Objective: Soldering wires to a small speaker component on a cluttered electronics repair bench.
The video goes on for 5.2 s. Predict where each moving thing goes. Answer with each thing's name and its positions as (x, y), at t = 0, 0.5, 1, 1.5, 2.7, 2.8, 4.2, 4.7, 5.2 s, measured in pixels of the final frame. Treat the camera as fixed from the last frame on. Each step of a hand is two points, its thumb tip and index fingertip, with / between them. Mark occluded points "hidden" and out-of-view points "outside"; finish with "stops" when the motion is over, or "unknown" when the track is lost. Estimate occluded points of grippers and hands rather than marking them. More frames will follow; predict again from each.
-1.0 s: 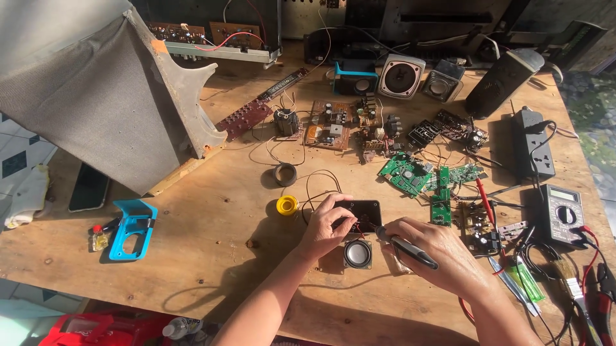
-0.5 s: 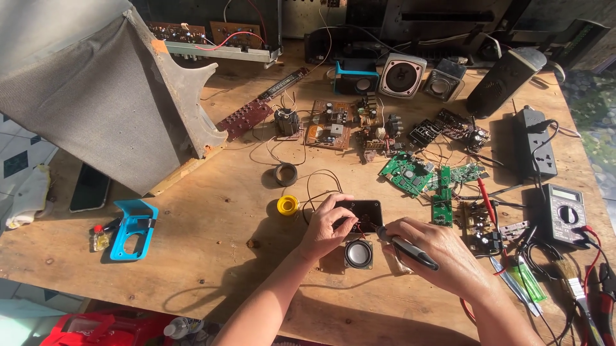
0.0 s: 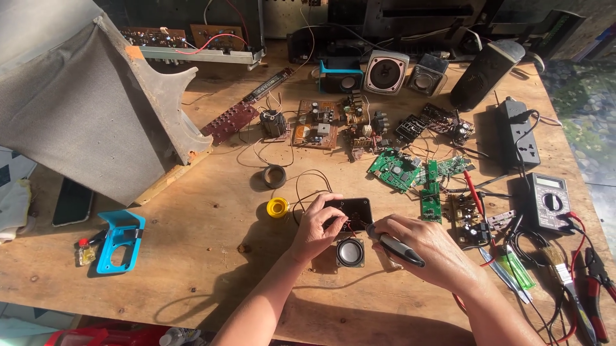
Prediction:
grey and white soldering iron: (389, 241) (388, 242) (389, 243) (387, 242) (392, 242) (406, 241) (387, 224) stops
right hand: (380, 244)/(378, 238) (376, 247)/(377, 237) (375, 245)/(376, 237) (376, 248)/(375, 238) (384, 242)/(382, 240) (391, 240)/(387, 236) (463, 47)/(464, 28) unknown

